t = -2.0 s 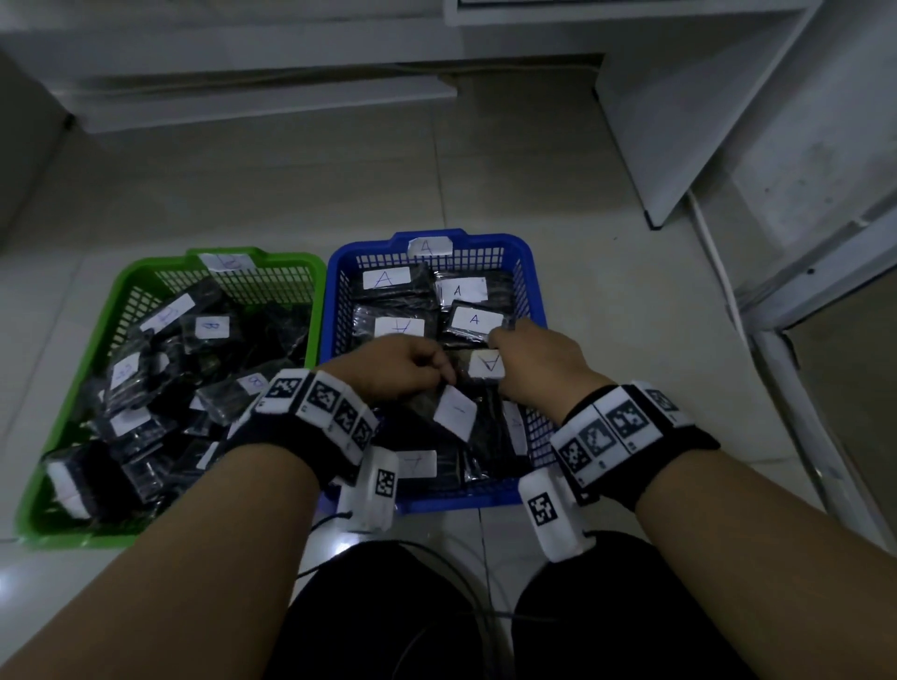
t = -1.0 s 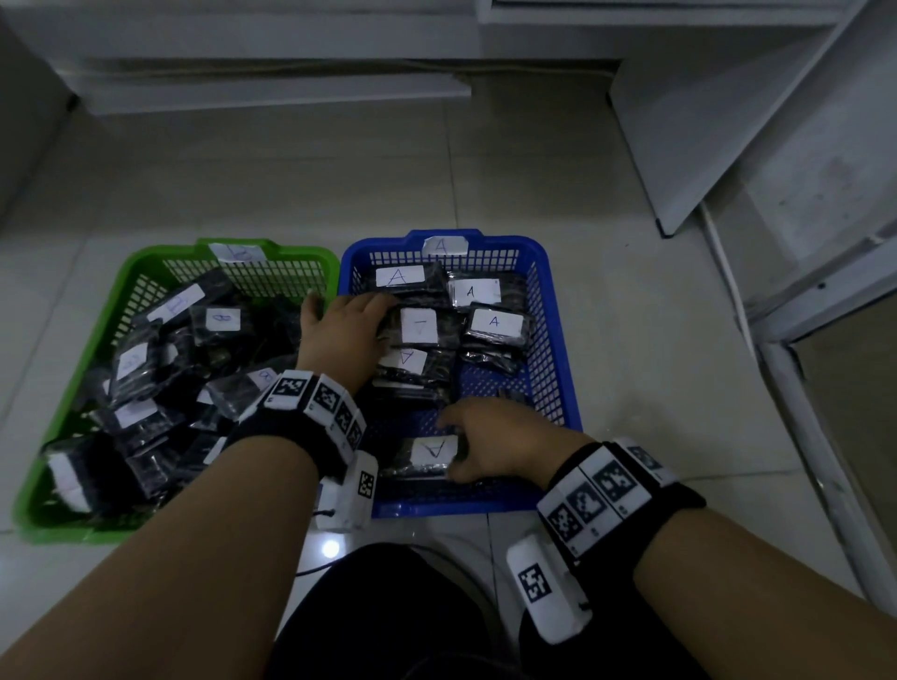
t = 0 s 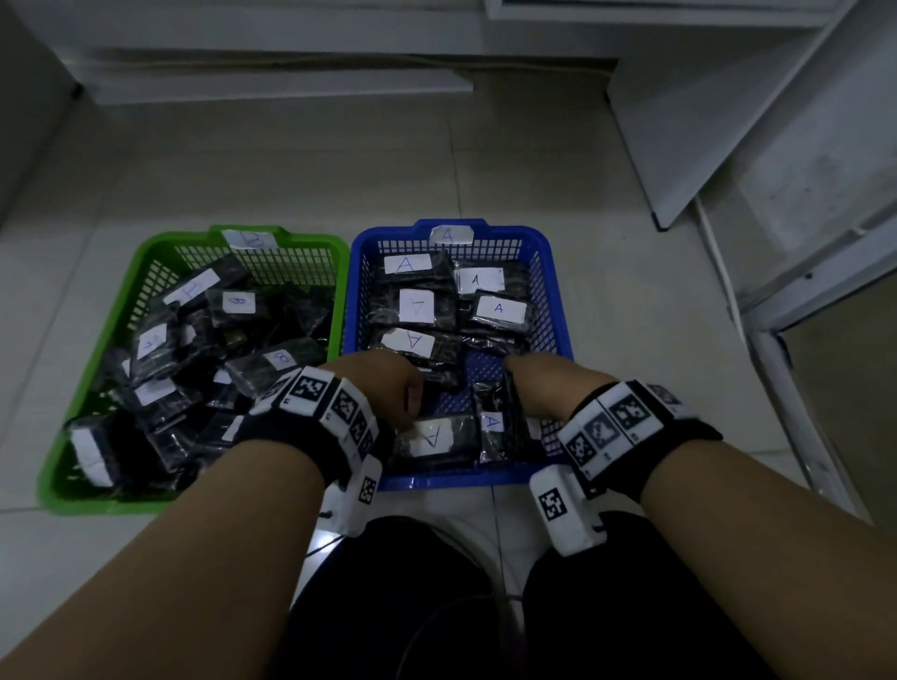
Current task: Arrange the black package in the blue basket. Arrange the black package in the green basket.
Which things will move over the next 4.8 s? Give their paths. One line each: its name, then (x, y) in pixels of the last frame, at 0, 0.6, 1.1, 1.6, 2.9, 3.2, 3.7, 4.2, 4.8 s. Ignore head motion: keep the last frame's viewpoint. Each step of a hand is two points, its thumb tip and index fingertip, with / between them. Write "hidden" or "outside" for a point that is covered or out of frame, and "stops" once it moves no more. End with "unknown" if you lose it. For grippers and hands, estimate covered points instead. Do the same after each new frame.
small black package with label A: (492, 422) (499, 427) (501, 424) (499, 401) hidden hidden hidden hidden hidden
black package with long label A: (530, 423) hidden hidden hidden (482, 376) (482, 376) (482, 376) (482, 376) hidden
small black package with label B: (238, 304) (238, 304) (238, 304) (238, 304) (238, 304) (238, 304) (238, 304) (260, 274) hidden
black package with long label B: (195, 286) (195, 286) (195, 286) (195, 286) (195, 286) (195, 286) (195, 286) (195, 286) (256, 284)
left hand: (417, 427)/(419, 409) (463, 430)/(469, 418) (462, 429)/(470, 422) (439, 420)/(463, 402) (350, 357)/(340, 334) (362, 341)/(355, 321) (374, 322)/(383, 305) (198, 305)/(216, 293) (264, 300)/(240, 280)
right hand: (522, 400)/(509, 376) (482, 412)/(483, 370) (485, 435)/(489, 383) (492, 403)/(482, 377) (429, 496)/(401, 472) (449, 459)/(422, 447) (417, 394)/(425, 392) (289, 302)/(288, 282) (288, 315)/(293, 314)

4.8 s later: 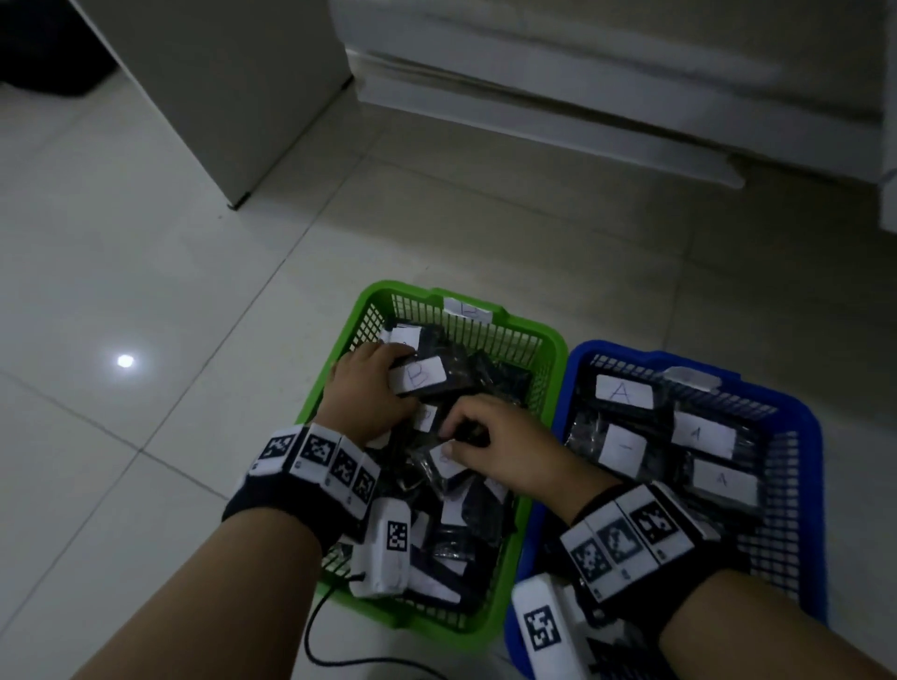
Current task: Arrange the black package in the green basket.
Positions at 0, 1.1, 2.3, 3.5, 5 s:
black package with long label B: (423, 374) (435, 402) (485, 354) (463, 363) (462, 351)
left hand: (425, 401)/(411, 354) (418, 364)/(416, 356) (469, 346)/(455, 347) (420, 357)/(436, 344) (377, 359)/(384, 336)
right hand: (443, 445)/(448, 442) (493, 387)/(494, 374) (518, 364)/(520, 354) (480, 377)/(462, 364) (460, 362)/(454, 362)

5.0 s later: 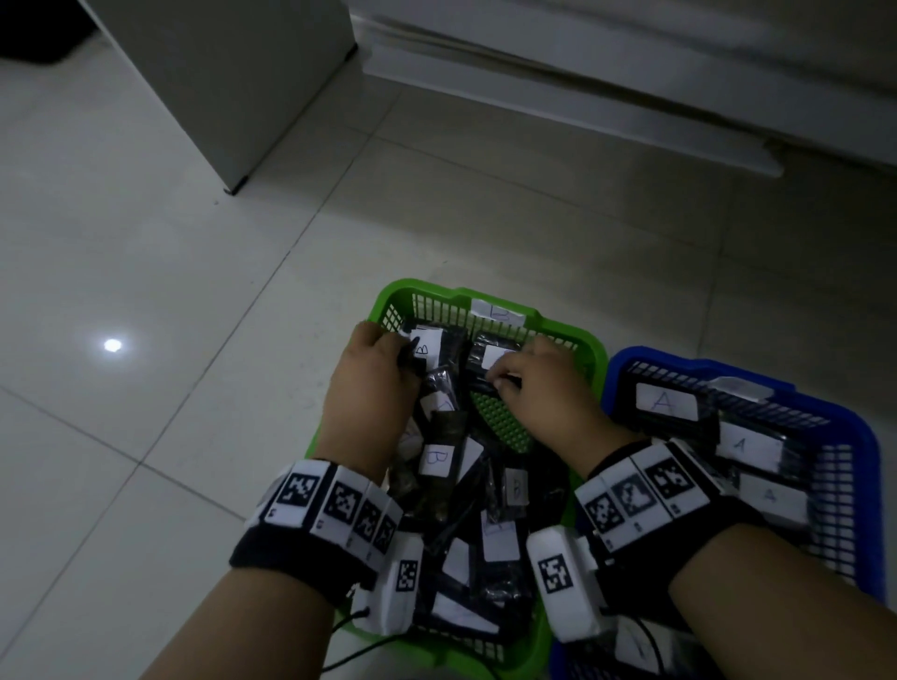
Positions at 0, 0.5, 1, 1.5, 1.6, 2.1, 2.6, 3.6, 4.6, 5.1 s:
black package with white label B: hidden hidden hidden hidden (404, 339) (421, 340) (435, 347) stops
black package with white label B: hidden hidden hidden (433, 383) (433, 383) (478, 388) (481, 379) (512, 364) stops
small black package with label B: (426, 346) (455, 358) (442, 344) hidden hidden hidden hidden hidden hidden hidden
small shiny black package with label B: hidden hidden hidden hidden hidden hidden hidden hidden (504, 378) (434, 328)
left hand: (403, 369)/(409, 343) (427, 395)/(418, 344) (414, 403)/(403, 363) (407, 365)/(405, 344) (403, 349)/(402, 328) (378, 321)/(374, 318) (414, 356)/(396, 337) (492, 441)/(492, 400) (476, 459)/(463, 443) (426, 407)/(417, 373)
right hand: (492, 371)/(484, 370) (480, 361)/(484, 347) (464, 347)/(473, 348) (457, 329)/(449, 319) (436, 350)/(438, 344) (481, 364)/(482, 376) (480, 382)/(494, 371) (510, 417)/(503, 421) (501, 364)/(514, 353) (455, 349)/(466, 319)

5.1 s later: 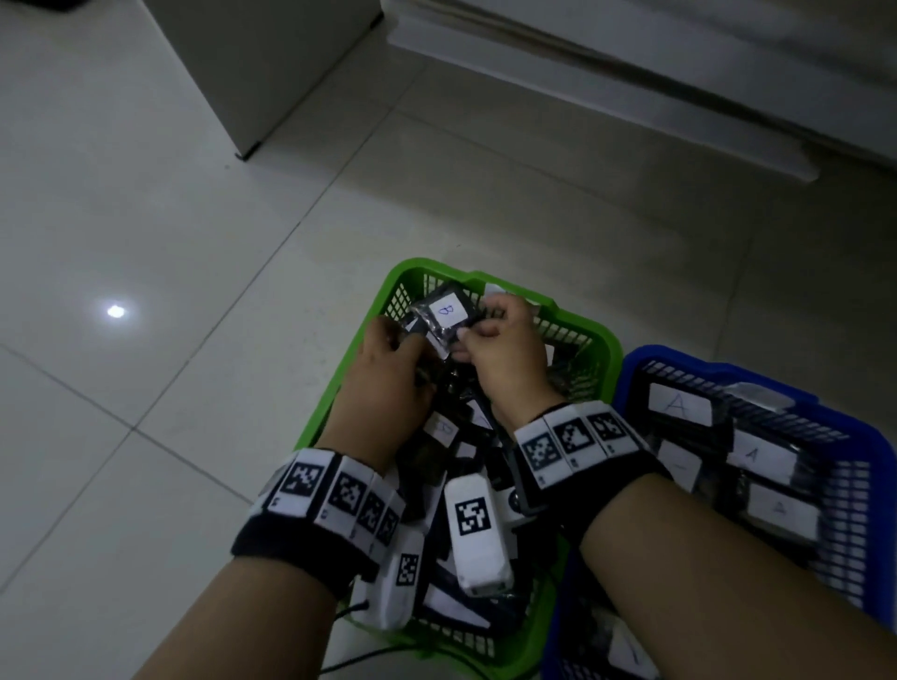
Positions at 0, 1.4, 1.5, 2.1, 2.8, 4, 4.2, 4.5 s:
small shiny black package with label B: (444, 311) (420, 297) stops
left hand: (432, 392)/(424, 356) (470, 455)/(471, 420) (479, 457)/(476, 421) (507, 468)/(501, 406) (514, 469)/(514, 397) (479, 481)/(467, 408) (479, 471)/(463, 415) (475, 453)/(456, 423)
right hand: (466, 334)/(479, 303) (524, 407)/(512, 380) (528, 416)/(505, 385) (525, 404)/(501, 386) (557, 433)/(538, 430) (505, 421)/(482, 388) (525, 439)/(499, 424) (473, 469)/(497, 435)

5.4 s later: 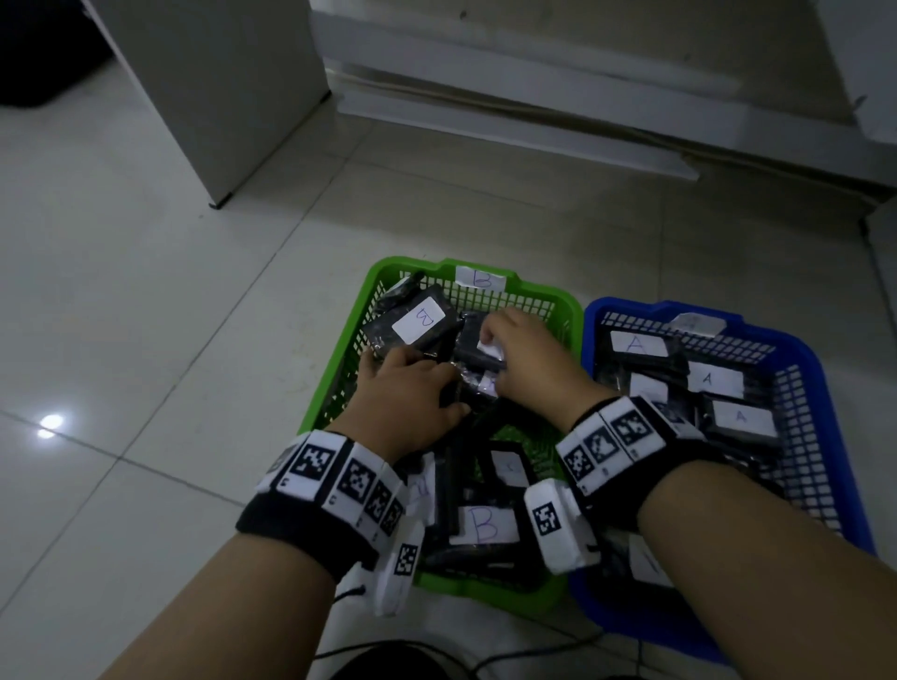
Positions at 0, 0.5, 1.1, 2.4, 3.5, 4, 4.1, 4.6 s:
black package with white label B: hidden hidden (505, 404) (470, 395) (498, 394) stops
left hand: (469, 401)/(459, 373) (453, 393)/(455, 368) (431, 385)/(435, 377) (428, 359)/(427, 351) (439, 443)/(448, 432) (436, 491)/(453, 443) (432, 465)/(451, 410) (411, 420)/(406, 372)
right hand: (501, 382)/(486, 352) (484, 400)/(487, 394) (515, 377)/(513, 363) (498, 350)/(493, 357) (492, 456)/(506, 445) (460, 455)/(488, 428) (469, 448)/(489, 430) (474, 453)/(488, 434)

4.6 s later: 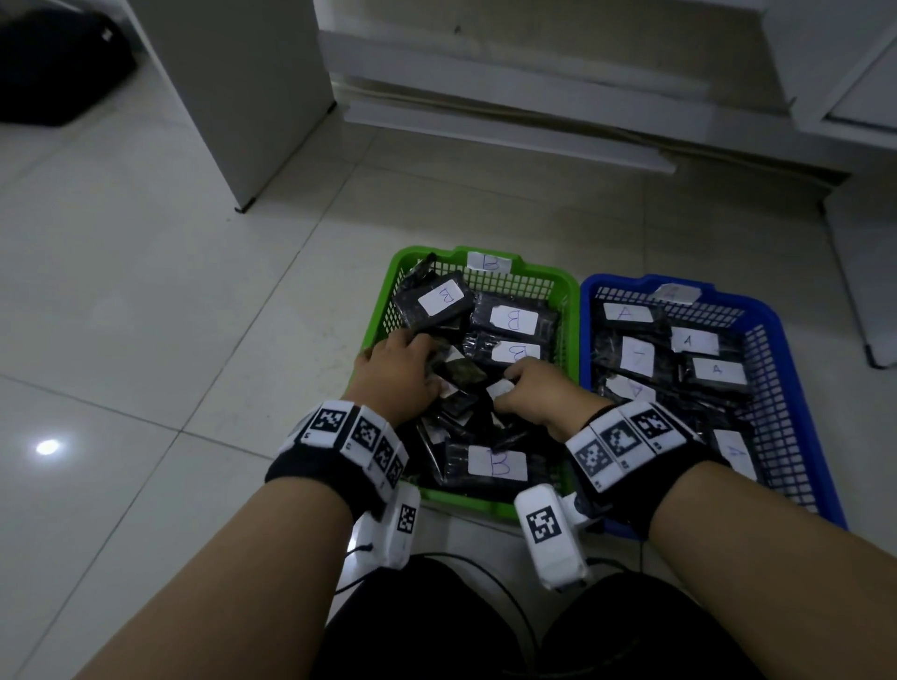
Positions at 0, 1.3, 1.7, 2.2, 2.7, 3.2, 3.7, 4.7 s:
small black package with label B: hidden (416, 348) (449, 339) (452, 347) (512, 288) (521, 292) stops
flat black package with white label: hidden (434, 375) (434, 375) (434, 375) (434, 375) (450, 364) (454, 318) (464, 353)
left hand: (439, 381)/(431, 343) (370, 355)/(370, 326) (366, 367)/(369, 327) (425, 348)/(407, 357) (395, 328)/(402, 312) (434, 381)/(433, 348) (435, 334)/(425, 321) (427, 355)/(435, 332)
right hand: (494, 405)/(504, 392) (422, 365)/(429, 342) (430, 352)/(465, 325) (453, 352)/(462, 330) (527, 304)/(527, 271) (517, 355)/(513, 329) (515, 363)/(516, 342) (548, 313)/(525, 314)

